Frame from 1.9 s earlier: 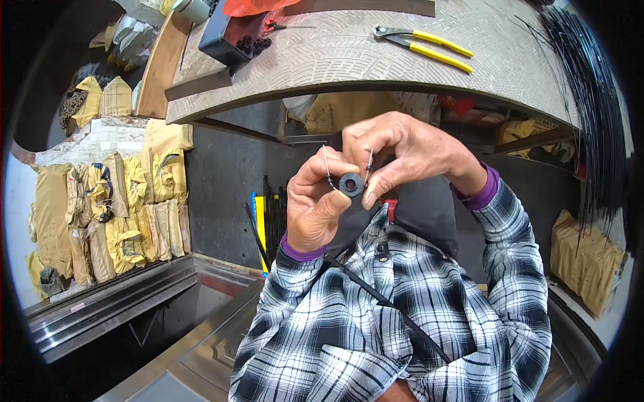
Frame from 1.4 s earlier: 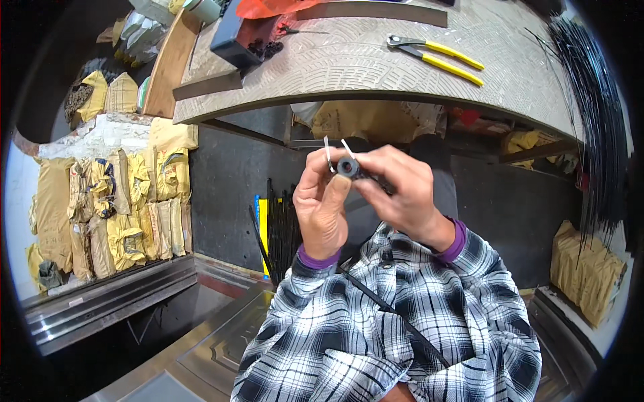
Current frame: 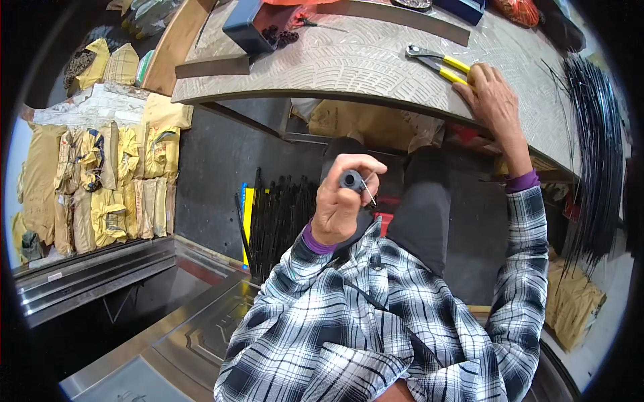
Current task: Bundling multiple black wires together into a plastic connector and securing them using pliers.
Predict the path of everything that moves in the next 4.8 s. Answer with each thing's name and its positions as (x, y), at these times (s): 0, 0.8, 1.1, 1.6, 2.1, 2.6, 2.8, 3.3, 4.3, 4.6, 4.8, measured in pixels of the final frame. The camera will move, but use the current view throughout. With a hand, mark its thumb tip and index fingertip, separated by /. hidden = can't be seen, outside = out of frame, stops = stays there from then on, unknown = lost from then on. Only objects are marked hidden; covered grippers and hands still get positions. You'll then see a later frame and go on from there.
yellow-handled pliers: (441, 63) (415, 195) (423, 233) (435, 211) (433, 224) (428, 215) (418, 201) outside outside (427, 116) (458, 119)
black wire bundle with plastic connector: (350, 181) (351, 192) (362, 231) (376, 224) (377, 225) (374, 217) (366, 203) (381, 182) (351, 157) (390, 167) (397, 192)
left hand: (351, 198)/(373, 169) (346, 208)/(369, 183) (373, 267)/(389, 191) (407, 255)/(407, 200) (397, 263)/(408, 209) (394, 256)/(400, 200) (372, 226)/(387, 178) (377, 185)/(398, 161) (340, 155)/(377, 134) (385, 171)/(406, 147) (395, 196)/(415, 170)
right hand: (460, 83)/(475, 76) (447, 158)/(438, 154) (462, 261)/(455, 227) (464, 210)/(455, 190) (459, 245)/(450, 206) (450, 231)/(442, 207) (434, 210)/(435, 195) (432, 35)/(433, 30) (420, 9)/(422, 6) (413, 148)/(415, 137) (416, 169)/(421, 157)

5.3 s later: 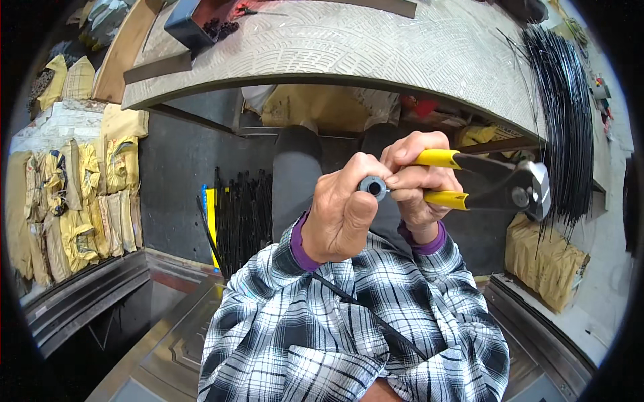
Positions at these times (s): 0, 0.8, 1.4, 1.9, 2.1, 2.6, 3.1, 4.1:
yellow-handled pliers: (473, 181) (448, 176) (397, 153) (337, 162) (335, 171) (304, 154) (325, 167) (411, 37)
black wire bundle with plastic connector: (372, 188) (349, 192) (331, 188) (274, 170) (291, 168) (284, 171) (282, 173) (128, 254)
left hand: (368, 197)/(386, 178) (343, 206)/(366, 180) (327, 201)/(348, 179) (252, 182)/(303, 157) (278, 184)/(318, 159) (267, 183)/(313, 153) (265, 181)/(314, 151) (86, 368)/(63, 323)
right hand: (391, 203)/(384, 181) (368, 202)/(367, 188) (343, 198)/(352, 180) (377, 167)/(375, 159) (396, 170)/(391, 163) (406, 145)/(378, 113) (404, 177)/(377, 161) (429, 54)/(432, 40)

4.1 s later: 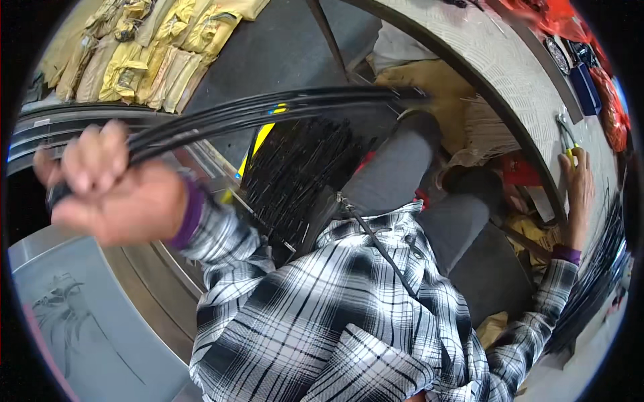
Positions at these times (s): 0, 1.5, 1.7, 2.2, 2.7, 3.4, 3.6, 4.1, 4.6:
bunch of long black wires: hidden hidden hidden (584, 273) hidden hidden hidden (612, 137) (609, 142)
left hand: (54, 239)/(54, 152) (421, 181)/(424, 168) (420, 183)/(423, 171) (423, 185)/(424, 175) (423, 184)/(424, 175) (536, 228)/(547, 217) unknown
right hand: (559, 155)/(567, 148) (596, 258)/(596, 259) (595, 259)/(595, 266) (580, 281)/(582, 282) unknown

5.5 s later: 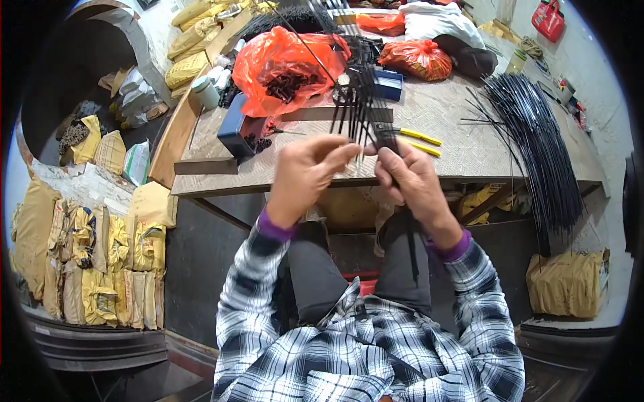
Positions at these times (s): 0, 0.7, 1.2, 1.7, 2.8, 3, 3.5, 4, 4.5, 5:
bunch of long black wires: (370, 116) (350, 119) (335, 126) (336, 189) (352, 169) stops
left hand: (349, 140)/(342, 128) (376, 119)/(379, 92) (353, 163)/(359, 142) (317, 161)/(329, 121) (352, 179)/(362, 151) (357, 184)/(358, 149) (343, 174)/(357, 148) (359, 189)/(357, 147) (359, 189)/(359, 147) (363, 194)/(357, 148)
right hand: (383, 153)/(366, 154) (387, 193)/(359, 192) (386, 175)/(365, 176) (340, 218)/(333, 218) (381, 81)/(382, 80) (381, 80)/(381, 80) (368, 105)/(362, 103) (369, 105)/(362, 103) (364, 102)/(359, 101) (372, 101)/(367, 102)

